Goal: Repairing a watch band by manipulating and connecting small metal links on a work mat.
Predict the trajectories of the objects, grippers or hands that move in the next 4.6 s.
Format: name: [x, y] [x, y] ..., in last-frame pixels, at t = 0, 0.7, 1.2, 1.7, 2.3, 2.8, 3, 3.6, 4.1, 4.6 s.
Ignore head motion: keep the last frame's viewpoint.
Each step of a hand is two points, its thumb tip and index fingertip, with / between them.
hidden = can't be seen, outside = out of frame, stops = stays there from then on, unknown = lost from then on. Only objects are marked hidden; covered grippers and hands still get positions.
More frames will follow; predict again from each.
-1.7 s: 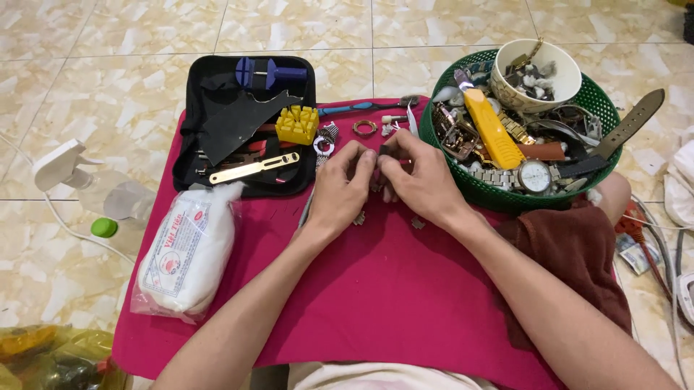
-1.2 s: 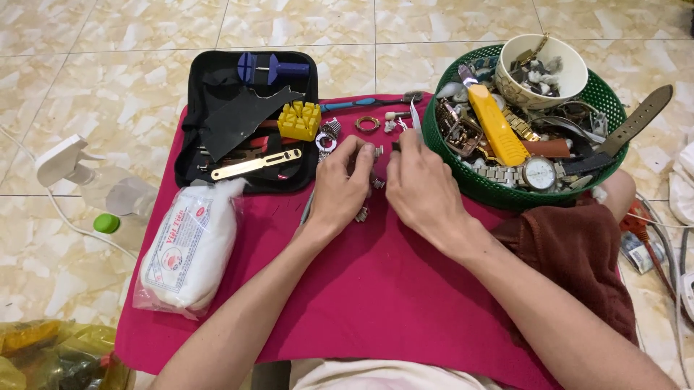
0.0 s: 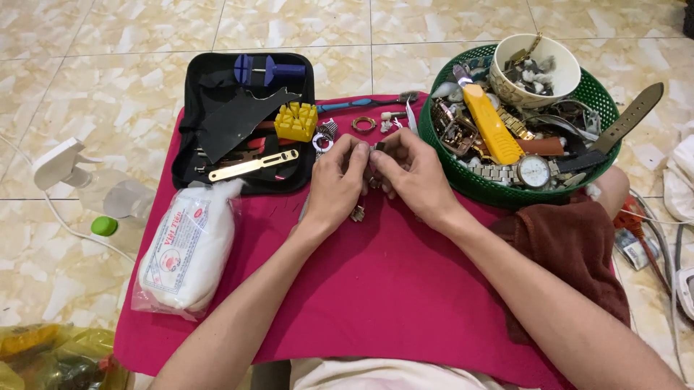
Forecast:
small dark sandpaper piece: [378, 146] [381, 142] [378, 150] [387, 144] [392, 141] [394, 139] [384, 144] stops
right hand: [376, 156]/[377, 153] [377, 152]/[375, 143] [369, 160]/[371, 153] [378, 148]/[373, 154] [381, 148]/[375, 157] [385, 144]/[378, 156] [395, 134]/[376, 148] [385, 143]/[373, 149] [381, 151]/[377, 146] [382, 149]/[373, 151]

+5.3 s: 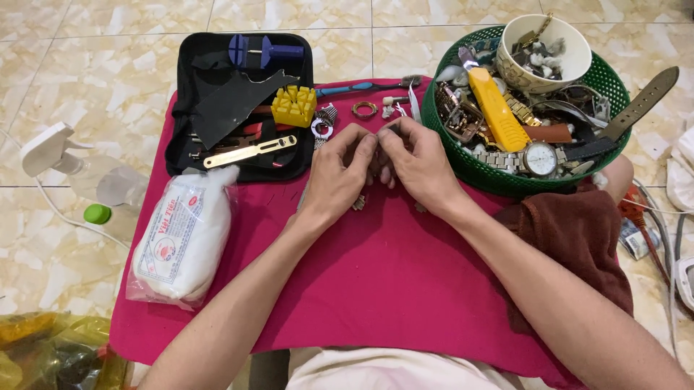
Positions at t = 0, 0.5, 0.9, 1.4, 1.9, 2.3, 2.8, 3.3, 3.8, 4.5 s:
left hand: [368, 138]/[379, 152] [368, 138]/[380, 153] [366, 140]/[379, 154] [371, 140]/[380, 157] [367, 138]/[379, 156] [367, 137]/[378, 153] [357, 129]/[371, 143] [360, 132]/[372, 147] [363, 133]/[373, 149] [367, 134]/[377, 133]
right hand: [384, 134]/[375, 144] [385, 134]/[378, 147] [380, 137]/[376, 150] [386, 133]/[379, 149] [383, 133]/[378, 149] [386, 128]/[376, 138] [378, 140]/[376, 140] [386, 131]/[384, 129] [381, 136]/[384, 137] [380, 143]/[383, 137]

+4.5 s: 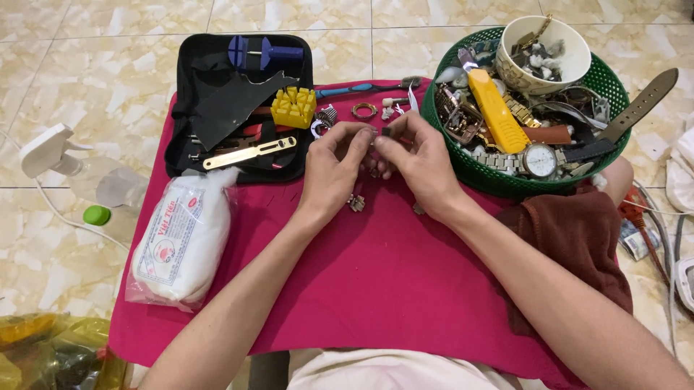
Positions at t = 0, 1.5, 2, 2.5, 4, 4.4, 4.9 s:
left hand: [367, 134]/[377, 133] [372, 141]/[373, 128] [376, 145]/[377, 131] [372, 141]/[375, 129] stops
right hand: [380, 142]/[382, 137] [385, 137]/[382, 127] [386, 134]/[385, 125] [387, 130]/[387, 120] [383, 138]/[384, 126] [382, 139]/[386, 128] [385, 135]/[390, 127]

